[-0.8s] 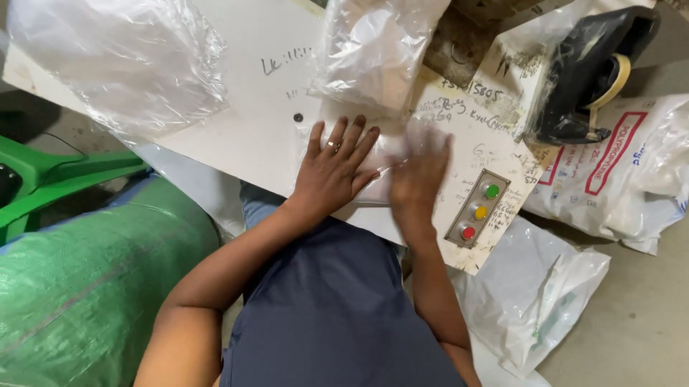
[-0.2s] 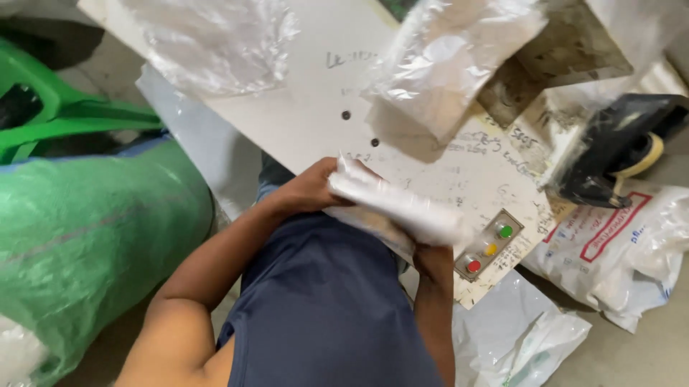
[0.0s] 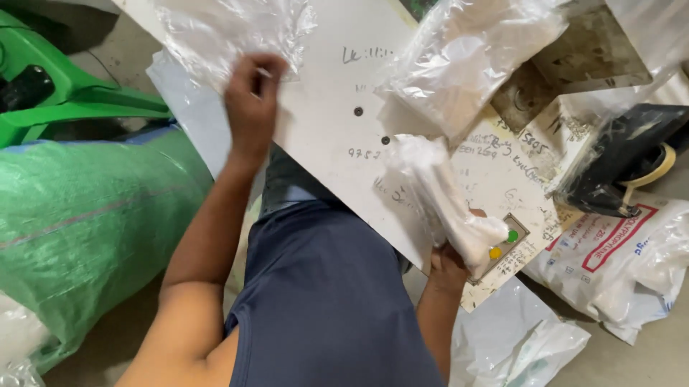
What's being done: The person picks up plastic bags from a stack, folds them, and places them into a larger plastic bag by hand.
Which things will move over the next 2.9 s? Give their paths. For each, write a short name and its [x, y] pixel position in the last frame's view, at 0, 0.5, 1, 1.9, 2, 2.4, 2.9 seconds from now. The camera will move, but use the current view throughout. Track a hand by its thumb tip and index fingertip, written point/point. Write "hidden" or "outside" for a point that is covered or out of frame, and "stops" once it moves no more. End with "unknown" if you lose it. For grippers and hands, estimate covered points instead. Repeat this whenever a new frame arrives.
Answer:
folded bundle of white plastic bags: [444, 202] [441, 211] [434, 220] [446, 210] [446, 208] [485, 200] [486, 190]
clear plastic bag: hidden [227, 22] [265, 41] [455, 199] [458, 202] [492, 228] [442, 192]
left hand: [287, 81]/[286, 75] [261, 60]/[245, 57] [343, 84]/[334, 88] [490, 258]/[496, 253] [491, 248]/[498, 245] [509, 316]/[510, 305] [475, 205]/[485, 195]
right hand: [395, 221]/[419, 199] [442, 244]/[463, 222] [444, 239]/[462, 221] [421, 249]/[449, 243] [438, 251]/[454, 243] [504, 246]/[493, 233] [493, 204]/[518, 185]

